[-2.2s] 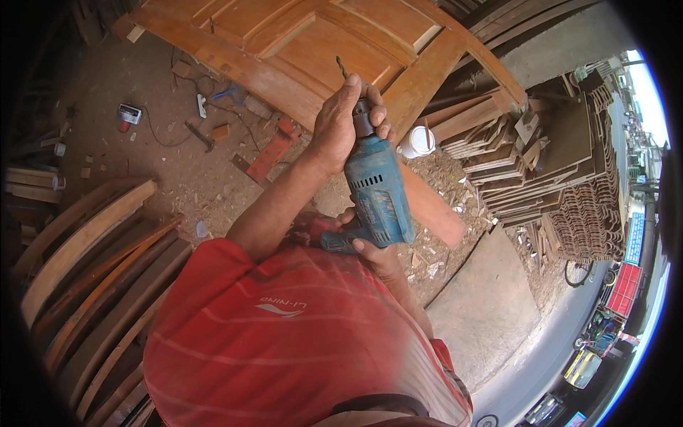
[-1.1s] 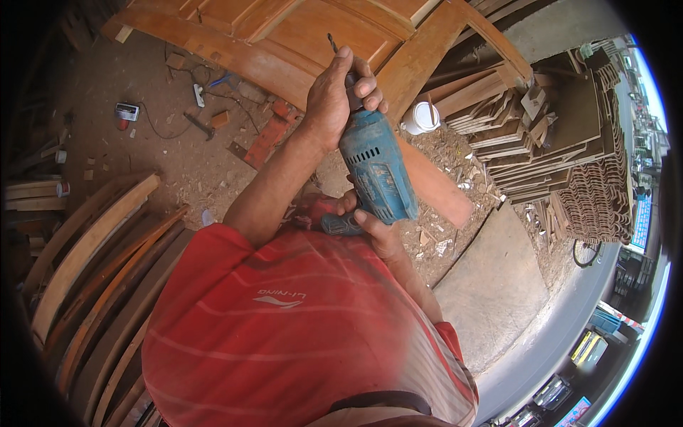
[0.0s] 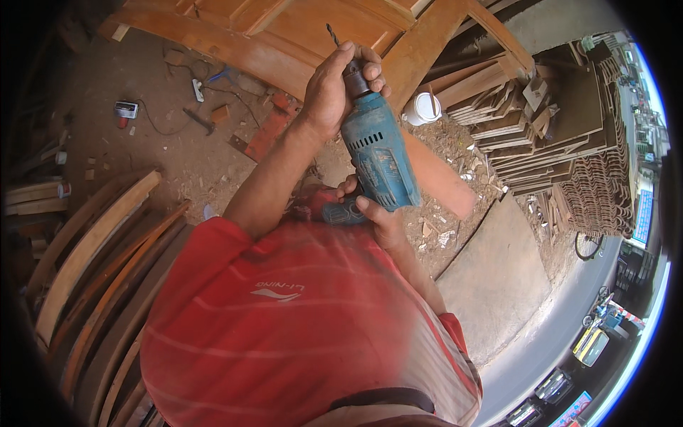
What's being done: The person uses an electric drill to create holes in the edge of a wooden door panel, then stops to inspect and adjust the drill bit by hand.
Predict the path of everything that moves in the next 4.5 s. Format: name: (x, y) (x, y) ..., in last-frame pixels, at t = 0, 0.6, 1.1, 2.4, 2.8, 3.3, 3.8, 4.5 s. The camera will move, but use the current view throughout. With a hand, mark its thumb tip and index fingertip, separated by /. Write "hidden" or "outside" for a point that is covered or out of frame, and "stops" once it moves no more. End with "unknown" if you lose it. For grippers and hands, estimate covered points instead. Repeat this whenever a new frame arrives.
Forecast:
left hand: (345, 39)/(372, 60) (338, 44)/(366, 64) (333, 42)/(367, 62) (333, 28)/(364, 58) (325, 32)/(361, 57) (313, 32)/(361, 49) (317, 40)/(362, 42) (333, 34)/(366, 49)
right hand: (360, 202)/(355, 169) (370, 204)/(356, 168) (371, 205)/(355, 171) (348, 209)/(345, 175) (346, 211)/(342, 177) (346, 208)/(342, 176) (357, 203)/(348, 171) (364, 204)/(355, 171)

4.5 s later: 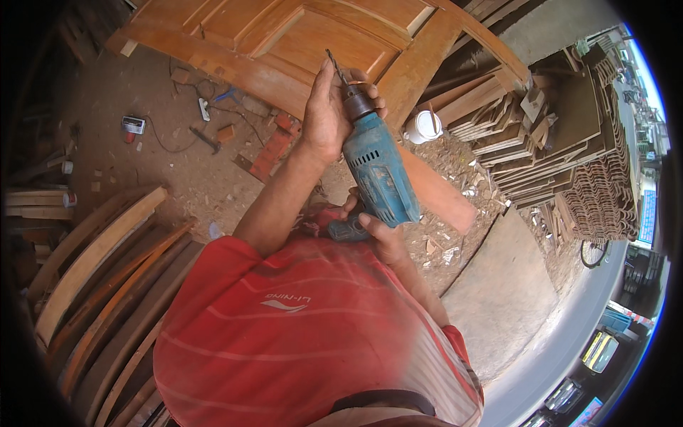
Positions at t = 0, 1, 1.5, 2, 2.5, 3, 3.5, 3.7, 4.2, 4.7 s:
teal electric drill: (378, 168) (364, 167) (365, 155) (377, 161) (392, 189) (393, 204) (374, 202) (339, 211) (321, 249) (320, 264)
left hand: (329, 59)/(361, 72) (338, 56)/(355, 74) (330, 71)/(362, 87) (352, 85)/(374, 98) (398, 137)/(399, 138) (400, 153)/(398, 156) (367, 139)/(385, 151) (320, 131)/(357, 161) (338, 201)/(342, 205) (344, 219)/(347, 223)
right hand: (362, 220)/(354, 189) (342, 221)/(341, 195) (350, 213)/(341, 188) (370, 213)/(357, 183) (386, 232)/(369, 205) (388, 242)/(367, 216) (357, 245)/(352, 213) (322, 250)/(322, 219) (295, 280)/(302, 247) (292, 289)/(301, 261)

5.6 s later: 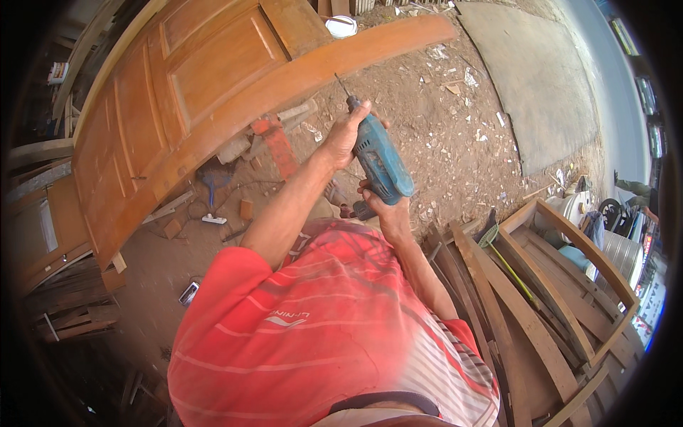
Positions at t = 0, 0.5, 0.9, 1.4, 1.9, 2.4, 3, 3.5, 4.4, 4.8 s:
teal electric drill: (379, 158) (363, 154) (361, 150) (349, 151) (357, 129) (395, 85) (392, 62) (370, 52) (373, 38) (379, 32)
left hand: (368, 102)/(376, 114) (340, 97)/(358, 115) (336, 94)/(353, 112) (322, 97)/(339, 116) (322, 71)/(339, 91) (371, 26)/(384, 44) (362, 18)/(375, 37) (333, 13)/(352, 29) (327, 3)/(348, 14) (328, 9)/(346, 17)
right hand: (367, 193)/(368, 181) (365, 192)/(367, 180) (364, 185)/(368, 168) (354, 187)/(356, 171) (364, 167)/(369, 143) (399, 133)/(394, 105) (413, 95)/(410, 81) (392, 89)/(390, 69) (389, 70)/(385, 61) (404, 59)/(397, 58)

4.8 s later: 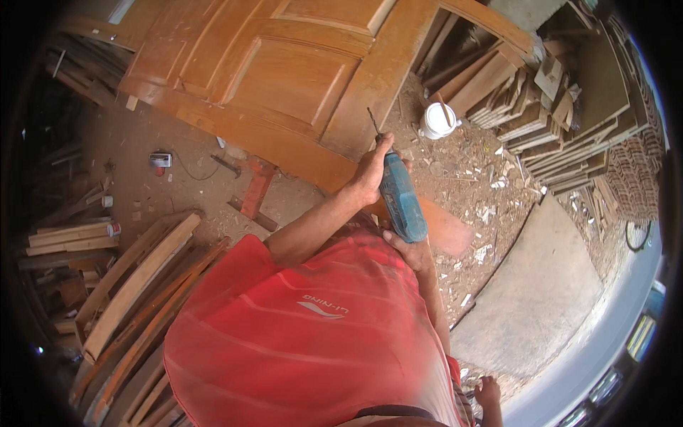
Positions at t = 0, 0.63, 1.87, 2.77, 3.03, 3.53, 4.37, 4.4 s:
teal electric drill: (399, 194) (358, 189) (329, 212) (382, 207) (383, 209) (350, 272) (320, 258) (320, 257)
left hand: (390, 133)/(397, 153) (326, 137)/(347, 152) (287, 168)/(308, 174) (337, 156)/(354, 169) (344, 155)/(360, 168) (350, 230)/(357, 233) (338, 231)/(339, 230) (338, 230)/(339, 229)
right hand: (385, 234)/(389, 222) (361, 232)/(360, 214) (350, 163)/(348, 151) (393, 245)/(388, 233) (381, 248)/(379, 239) (339, 295)/(345, 288) (304, 275)/(316, 270) (303, 274)/(315, 269)

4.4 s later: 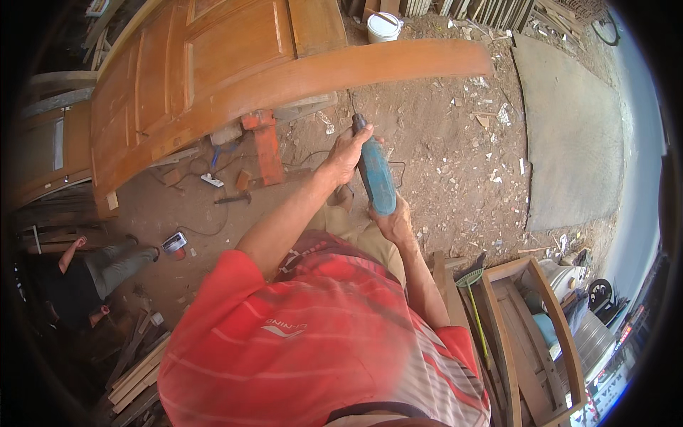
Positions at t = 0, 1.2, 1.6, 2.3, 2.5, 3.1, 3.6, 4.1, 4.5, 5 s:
teal electric drill: (375, 173) (359, 152) (359, 152) (358, 157) (360, 155) (358, 150) (357, 156) (357, 155) (356, 145) (354, 141)
left hand: (371, 126)/(372, 131) (361, 109)/(363, 116) (362, 110)/(361, 114) (362, 113)/(360, 115) (362, 110)/(360, 112) (361, 108)/(356, 105) (361, 115)/(353, 104) (361, 115)/(354, 109) (359, 102)/(354, 98) (357, 97)/(354, 96)
right hand: (371, 207)/(379, 195) (352, 184)/(357, 172) (350, 186)/(357, 175) (351, 187)/(356, 178) (349, 183)/(353, 175) (346, 181)/(351, 174) (347, 186)/(351, 178) (350, 187)/(354, 178) (348, 176)/(352, 169) (345, 171)/(351, 164)

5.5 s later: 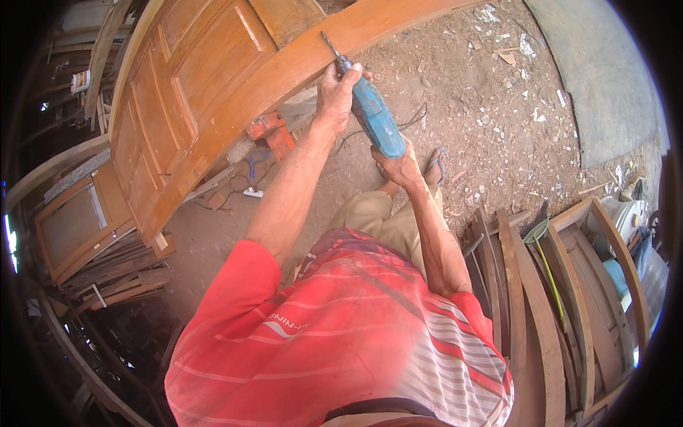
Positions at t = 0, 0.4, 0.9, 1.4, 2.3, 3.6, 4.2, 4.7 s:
teal electric drill: (374, 114) (387, 135) (387, 146) (384, 137) (377, 124) (380, 132) stops
left hand: (359, 66)/(355, 66) (374, 86)/(369, 83) (377, 99)/(372, 95) (373, 90)/(368, 86) (362, 75)/(360, 72) (372, 96)/(373, 102) stops
right hand: (375, 151)/(377, 137) (385, 168)/(389, 156) (390, 182)/(393, 161) (389, 173)/(392, 158) (378, 161)/(381, 150) (373, 170)/(372, 149) (374, 171)/(372, 153) (376, 167)/(373, 156)

